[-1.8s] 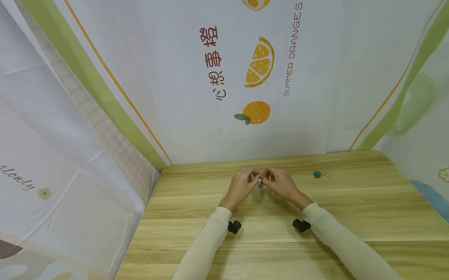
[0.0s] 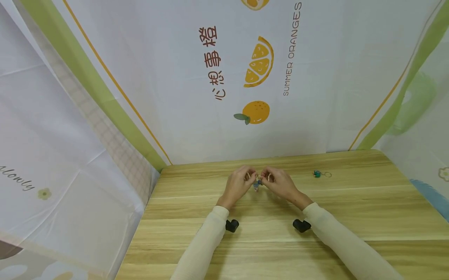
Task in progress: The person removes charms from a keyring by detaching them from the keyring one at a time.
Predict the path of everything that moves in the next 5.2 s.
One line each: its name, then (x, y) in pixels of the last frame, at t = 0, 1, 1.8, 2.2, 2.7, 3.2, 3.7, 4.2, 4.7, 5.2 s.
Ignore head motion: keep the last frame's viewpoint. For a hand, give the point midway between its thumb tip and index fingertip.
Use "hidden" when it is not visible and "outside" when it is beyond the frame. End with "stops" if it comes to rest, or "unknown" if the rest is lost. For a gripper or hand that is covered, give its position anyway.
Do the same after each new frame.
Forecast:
dark blue charm with clasp: (260, 183) (259, 185) (258, 185) (261, 184) (263, 182) (267, 182) (274, 176) (283, 171) (290, 167) (296, 165)
right hand: (258, 179) (257, 179) (257, 179) (257, 179) (260, 177) (266, 175) (272, 169) (282, 163) (290, 159) (298, 156)

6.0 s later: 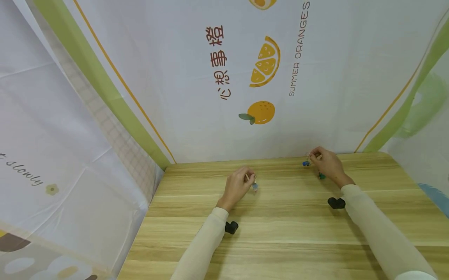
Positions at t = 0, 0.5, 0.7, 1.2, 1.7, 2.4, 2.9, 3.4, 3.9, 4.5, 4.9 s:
dark blue charm with clasp: (306, 163) (311, 166) (313, 167) (315, 167) (320, 169) stops
right hand: (307, 155) (312, 157) (314, 158) (321, 159) (326, 160) (335, 165) (338, 169) (335, 167) (309, 165) (276, 174) (263, 177)

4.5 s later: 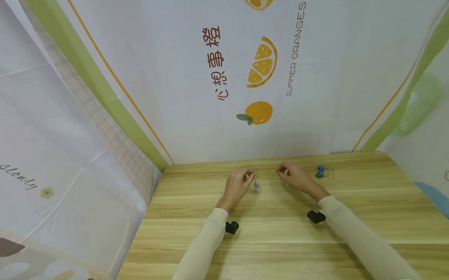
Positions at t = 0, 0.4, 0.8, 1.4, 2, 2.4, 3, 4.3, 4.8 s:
light blue and pink charm: (256, 187) (257, 186) (259, 186) (261, 186) (264, 186) (265, 188) (266, 190) (272, 192) (268, 189)
right hand: (274, 174) (262, 178) (256, 182) (258, 181) stops

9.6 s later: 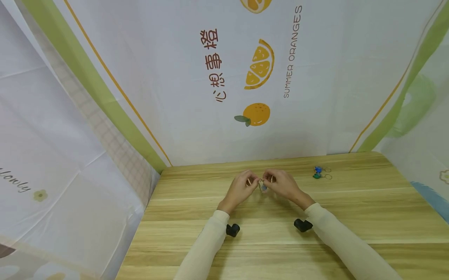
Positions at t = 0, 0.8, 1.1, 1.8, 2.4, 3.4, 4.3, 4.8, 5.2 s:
light blue and pink charm: (264, 188) (263, 188) (261, 187) (262, 186) (263, 187) (265, 186) (269, 184) (271, 181) (276, 175)
thin gold keyring: (260, 184) (260, 183) (259, 183) (258, 182) (259, 183) (260, 183) (252, 180) (249, 179) (245, 179)
left hand: (256, 181) (257, 180) (257, 180) (256, 179) (255, 179) (257, 179) (249, 175) (246, 174) (243, 175)
right hand: (260, 181) (260, 181) (259, 182) (258, 182) (259, 181) (259, 179) (264, 177) (267, 174) (273, 168)

